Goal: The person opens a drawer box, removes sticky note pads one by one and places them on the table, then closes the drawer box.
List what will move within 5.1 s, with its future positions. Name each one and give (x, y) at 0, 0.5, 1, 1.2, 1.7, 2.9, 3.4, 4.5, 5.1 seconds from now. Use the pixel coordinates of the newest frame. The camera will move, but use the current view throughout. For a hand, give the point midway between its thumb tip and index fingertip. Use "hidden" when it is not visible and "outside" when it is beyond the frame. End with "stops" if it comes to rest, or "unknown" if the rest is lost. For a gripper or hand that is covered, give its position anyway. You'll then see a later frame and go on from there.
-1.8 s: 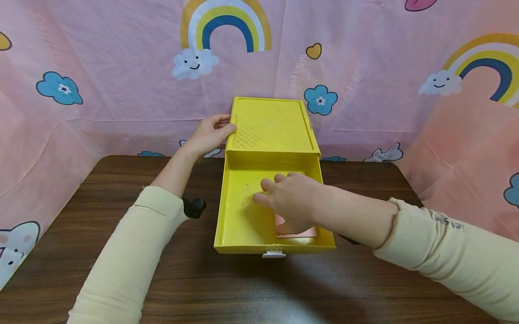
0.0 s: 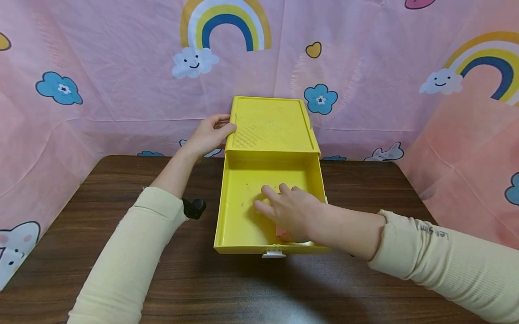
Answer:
pink sticky note pad: (288, 229) (285, 224) (282, 221) (281, 218) (281, 214) (299, 181) (316, 177) (345, 181) (348, 195)
right hand: (262, 217) (263, 211) (263, 210) (261, 208) (261, 206) (279, 181) (293, 175) (324, 176) (327, 189)

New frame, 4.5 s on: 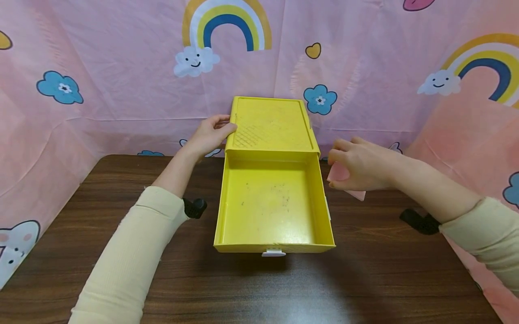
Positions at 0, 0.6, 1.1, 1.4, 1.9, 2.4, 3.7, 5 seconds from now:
pink sticky note pad: (345, 181) (347, 194) (346, 202) (345, 206) (346, 210) (347, 214) (347, 212) (345, 210)
right hand: (324, 175) (326, 188) (325, 196) (323, 197) (322, 200) (322, 201) (328, 194) (331, 194)

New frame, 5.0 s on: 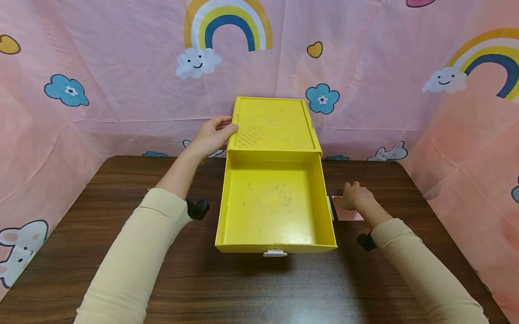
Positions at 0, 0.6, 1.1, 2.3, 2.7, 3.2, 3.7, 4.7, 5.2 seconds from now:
right hand: (334, 194) (332, 194) (330, 194) (331, 191) (334, 185) (333, 180) (332, 173) (333, 165) (326, 172)

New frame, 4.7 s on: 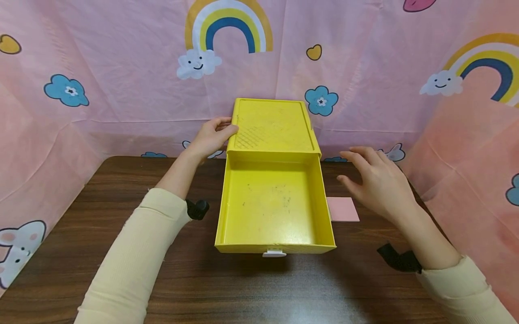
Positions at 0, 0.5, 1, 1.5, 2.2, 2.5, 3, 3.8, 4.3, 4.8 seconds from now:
right hand: (332, 167) (325, 173) (309, 193) (292, 215) (271, 251) (267, 258) (262, 257) (269, 252) (268, 249) (269, 247)

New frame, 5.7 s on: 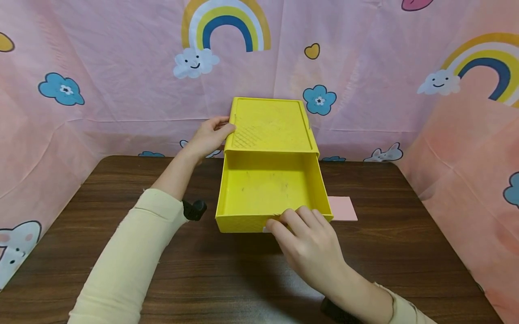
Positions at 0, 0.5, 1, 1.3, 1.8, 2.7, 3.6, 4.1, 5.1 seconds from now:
yellow drawer with white handle: (273, 193) (275, 186) (274, 181) (274, 177) (272, 172) (271, 166) stops
right hand: (263, 223) (267, 208) (267, 195) (267, 187) (266, 176) (263, 164) (263, 159) (263, 159) (267, 172)

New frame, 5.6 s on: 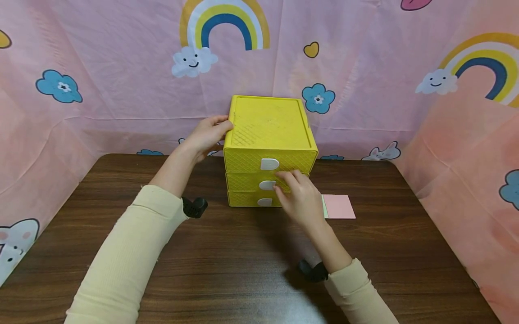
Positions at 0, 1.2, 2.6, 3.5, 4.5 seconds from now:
yellow drawer with white handle: (267, 183) (268, 182) (267, 187) (267, 192) (267, 199)
right hand: (268, 180) (265, 184) (266, 192) (266, 202) (267, 218)

